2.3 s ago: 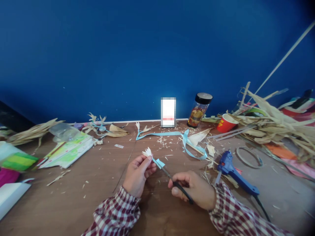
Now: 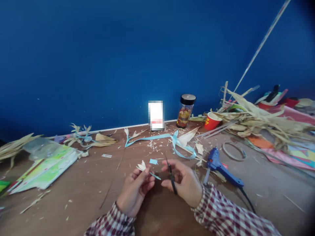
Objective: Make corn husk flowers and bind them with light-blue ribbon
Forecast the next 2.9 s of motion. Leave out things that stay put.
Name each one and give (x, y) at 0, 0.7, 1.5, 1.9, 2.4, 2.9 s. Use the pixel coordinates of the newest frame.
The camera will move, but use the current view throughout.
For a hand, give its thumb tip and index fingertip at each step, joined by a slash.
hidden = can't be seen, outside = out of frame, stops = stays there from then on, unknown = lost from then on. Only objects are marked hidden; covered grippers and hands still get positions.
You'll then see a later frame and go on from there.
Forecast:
black-handled scissors: (171, 176) (171, 170) (170, 172) (171, 170) (171, 171) (174, 166)
single husk flower with blue stem: (147, 171) (152, 173) (153, 169) (150, 174) (156, 178) (168, 173)
left hand: (150, 170)/(149, 167) (161, 180)/(159, 173) (163, 179)/(163, 184) (163, 181)/(163, 179) (170, 190)/(168, 196) (170, 187)/(172, 191)
right hand: (163, 183)/(163, 164) (164, 179)/(165, 171) (164, 184)/(163, 173) (165, 181)/(165, 171) (164, 182)/(164, 168) (168, 179)/(167, 164)

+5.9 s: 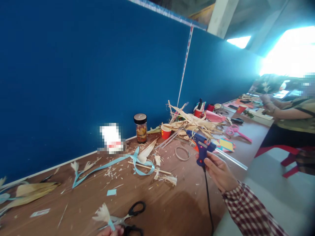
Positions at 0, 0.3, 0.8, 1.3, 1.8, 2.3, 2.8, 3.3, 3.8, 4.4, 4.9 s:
blue hot glue gun: (202, 147) (189, 155) (187, 158) (174, 163) (158, 176) (162, 175) (162, 181) (167, 176) (179, 171) (175, 165) (202, 147)
single husk flower with blue stem: hidden (121, 198) (86, 204) stops
right hand: (205, 158)/(200, 152) (193, 166)/(187, 160) (190, 171)/(187, 164) (178, 177)/(175, 169) (162, 190)/(159, 182) (166, 189)/(162, 181) (167, 194)/(162, 184) (171, 189)/(167, 180) (183, 183)/(178, 176) (178, 177)/(175, 171) (203, 158)/(201, 152)

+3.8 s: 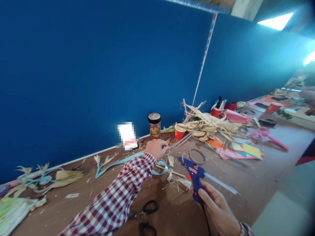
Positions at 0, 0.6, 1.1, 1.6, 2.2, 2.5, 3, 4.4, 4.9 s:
blue hot glue gun: (195, 175) (190, 169) (223, 152) (216, 149) (205, 163) (202, 162) stops
clump of husk scraps with thin stick: (178, 180) (178, 180) (178, 180) (182, 179) (175, 160) (173, 161) stops
left hand: (170, 146)/(170, 149) (174, 151)/(173, 152) (171, 154)/(169, 156) (182, 178)/(182, 179) (177, 167)/(178, 159) (178, 176)/(179, 170) (152, 209)/(156, 199) outside outside/(110, 230)
right hand: (200, 189)/(194, 180) (194, 182)/(190, 175) (224, 164)/(221, 157) (223, 160)/(221, 154) (212, 172)/(211, 166) (210, 172)/(208, 165) (239, 178)/(235, 176) unknown

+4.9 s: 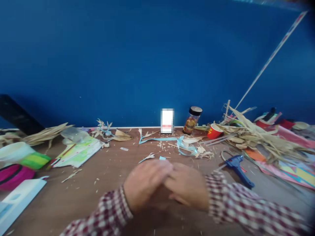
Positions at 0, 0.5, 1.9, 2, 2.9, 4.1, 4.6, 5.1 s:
single husk flower with blue stem: (147, 157) (147, 157) (164, 155) (167, 154) (167, 155) (159, 146) (157, 151) (153, 151)
husk flower sprig with long light-blue ribbon: (141, 140) (141, 140) (141, 140) (141, 140) (142, 139) (153, 147) (156, 148) (157, 149)

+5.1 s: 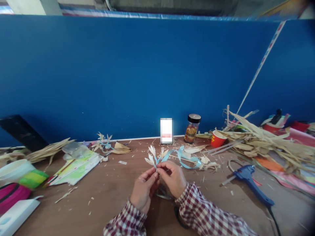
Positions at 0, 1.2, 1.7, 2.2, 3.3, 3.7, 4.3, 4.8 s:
single husk flower with blue stem: (153, 163) (147, 167) (149, 164) (152, 165) (160, 161) stops

